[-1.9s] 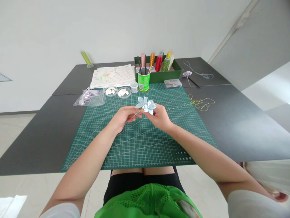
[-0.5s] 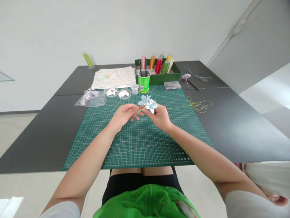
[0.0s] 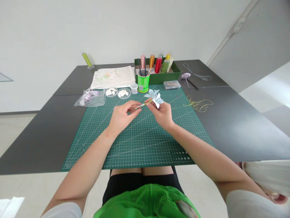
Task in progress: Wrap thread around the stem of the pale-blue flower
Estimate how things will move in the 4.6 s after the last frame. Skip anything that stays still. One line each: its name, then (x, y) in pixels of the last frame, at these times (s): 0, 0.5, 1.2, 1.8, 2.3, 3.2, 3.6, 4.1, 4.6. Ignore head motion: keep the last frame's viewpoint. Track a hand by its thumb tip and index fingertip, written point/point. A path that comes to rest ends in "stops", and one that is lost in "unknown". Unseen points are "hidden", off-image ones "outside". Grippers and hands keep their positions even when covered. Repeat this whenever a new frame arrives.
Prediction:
pale-blue flower with stem: (152, 100) (150, 101) (152, 104) (153, 105) (142, 93) (157, 121) (158, 123) (158, 117) (148, 100)
left hand: (141, 110)/(141, 106) (140, 108)/(140, 107) (143, 110)/(144, 109) (143, 110)/(143, 109) (135, 103)/(135, 101) (145, 121)/(146, 122) (147, 122)/(148, 123) (146, 119)/(147, 118) (139, 107)/(139, 106)
right hand: (147, 104)/(144, 105) (145, 105)/(143, 107) (146, 106)/(148, 108) (143, 107)/(148, 109) (143, 111)/(139, 113) (149, 106)/(146, 105) (150, 103)/(147, 102) (149, 105)/(147, 105) (145, 112)/(145, 112)

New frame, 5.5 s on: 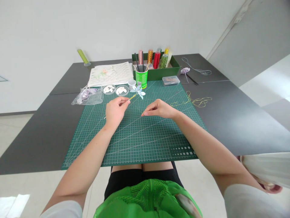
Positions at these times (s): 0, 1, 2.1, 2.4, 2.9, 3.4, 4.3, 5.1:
pale-blue flower with stem: (137, 93) (154, 115) (142, 93) (132, 86) (125, 83) (132, 87) (141, 94) (145, 105)
yellow-green thread: (198, 101) (200, 101) (198, 101) (199, 101) (199, 101) (208, 103) (207, 102) (205, 100)
left hand: (129, 101)/(130, 100) (143, 116)/(145, 116) (134, 101)/(134, 97) (129, 97)/(128, 94) (122, 94)/(122, 92) (126, 97)/(127, 95) (133, 102)/(135, 100) (138, 108)/(139, 107)
right hand: (143, 115)/(142, 116) (151, 97)/(143, 94) (148, 106)/(141, 106) (154, 98)/(147, 99) (233, 75)/(225, 74) (242, 83)/(244, 82) (139, 105)/(137, 102) (146, 99)/(146, 104)

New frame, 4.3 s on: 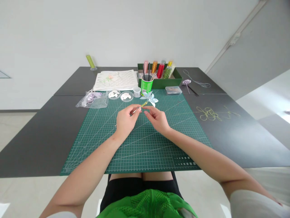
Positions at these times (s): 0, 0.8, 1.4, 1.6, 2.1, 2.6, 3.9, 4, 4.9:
pale-blue flower with stem: (148, 101) (150, 113) (159, 115) (158, 112) (150, 103) (153, 109) (162, 118) (160, 114) (147, 101)
left hand: (139, 109)/(141, 107) (143, 115)/(144, 114) (147, 116)/(148, 115) (145, 115)/(146, 114) (138, 109)/(140, 106) (142, 114)/(144, 112) (150, 119)/(150, 119) (148, 116)/(148, 115) (138, 109)/(138, 108)
right hand: (145, 112)/(142, 109) (154, 107)/(152, 111) (147, 105)/(148, 106) (147, 111)/(149, 114) (147, 119)/(148, 123) (156, 115)/(153, 117) (152, 111)/(153, 115) (152, 113)/(152, 116) (150, 120)/(148, 122)

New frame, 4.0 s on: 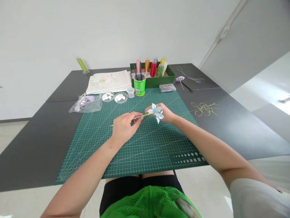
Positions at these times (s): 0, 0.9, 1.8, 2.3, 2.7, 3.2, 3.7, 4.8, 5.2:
pale-blue flower with stem: (153, 113) (141, 101) (151, 119) (156, 124) (159, 126) (160, 128) (156, 119) (145, 107) (148, 113)
left hand: (141, 117)/(142, 116) (132, 110)/(132, 109) (142, 120)/(142, 121) (146, 125)/(145, 127) (148, 128)/(147, 130) (149, 129)/(147, 131) (146, 123)/(144, 124) (136, 114)/(136, 115) (141, 119)/(141, 120)
right hand: (146, 113)/(147, 116) (144, 120)/(144, 122) (151, 113)/(150, 116) (151, 112)/(148, 113) (150, 109)/(149, 112) (148, 111)/(146, 114) (147, 115)/(150, 120) (147, 119)/(145, 120) (150, 114)/(149, 116)

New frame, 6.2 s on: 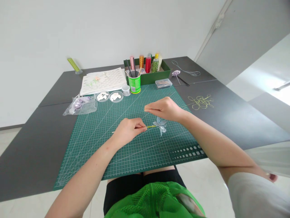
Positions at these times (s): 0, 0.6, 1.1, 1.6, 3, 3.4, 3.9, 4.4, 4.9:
pale-blue flower with stem: (157, 125) (146, 111) (152, 119) (157, 126) (132, 96) (142, 105) (155, 124) (157, 127) (156, 123)
left hand: (146, 129)/(144, 131) (139, 119)/(138, 122) (140, 122)/(140, 125) (145, 128)/(143, 129) (126, 108)/(126, 105) (134, 115)/(135, 115) (143, 127)/(145, 128) (145, 129)/(146, 130) (143, 126)/(144, 127)
right hand: (146, 110)/(146, 114) (146, 119)/(147, 122) (146, 115)/(146, 119) (145, 109)/(144, 112) (143, 115)/(141, 115) (145, 114)/(144, 115) (146, 110)/(146, 112) (145, 108)/(145, 110) (145, 110)/(146, 112)

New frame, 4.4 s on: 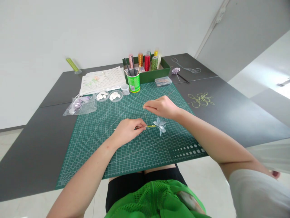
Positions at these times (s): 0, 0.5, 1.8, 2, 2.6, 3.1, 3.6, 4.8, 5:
pale-blue flower with stem: (157, 126) (156, 122) (133, 99) (140, 106) (153, 120) (144, 117) (156, 125) (140, 99) (141, 100)
left hand: (145, 128)/(146, 129) (143, 125)/(144, 126) (127, 109)/(128, 109) (133, 115)/(133, 114) (143, 124)/(142, 126) (141, 122)/(140, 123) (146, 129)/(145, 130) (135, 111)/(136, 107) (136, 112)/(138, 107)
right hand: (145, 107)/(145, 109) (144, 109)/(146, 111) (142, 115)/(144, 117) (143, 113)/(145, 115) (145, 111)/(148, 114) (144, 115)/(146, 118) (144, 110)/(144, 112) (148, 109)/(136, 107) (141, 111)/(131, 106)

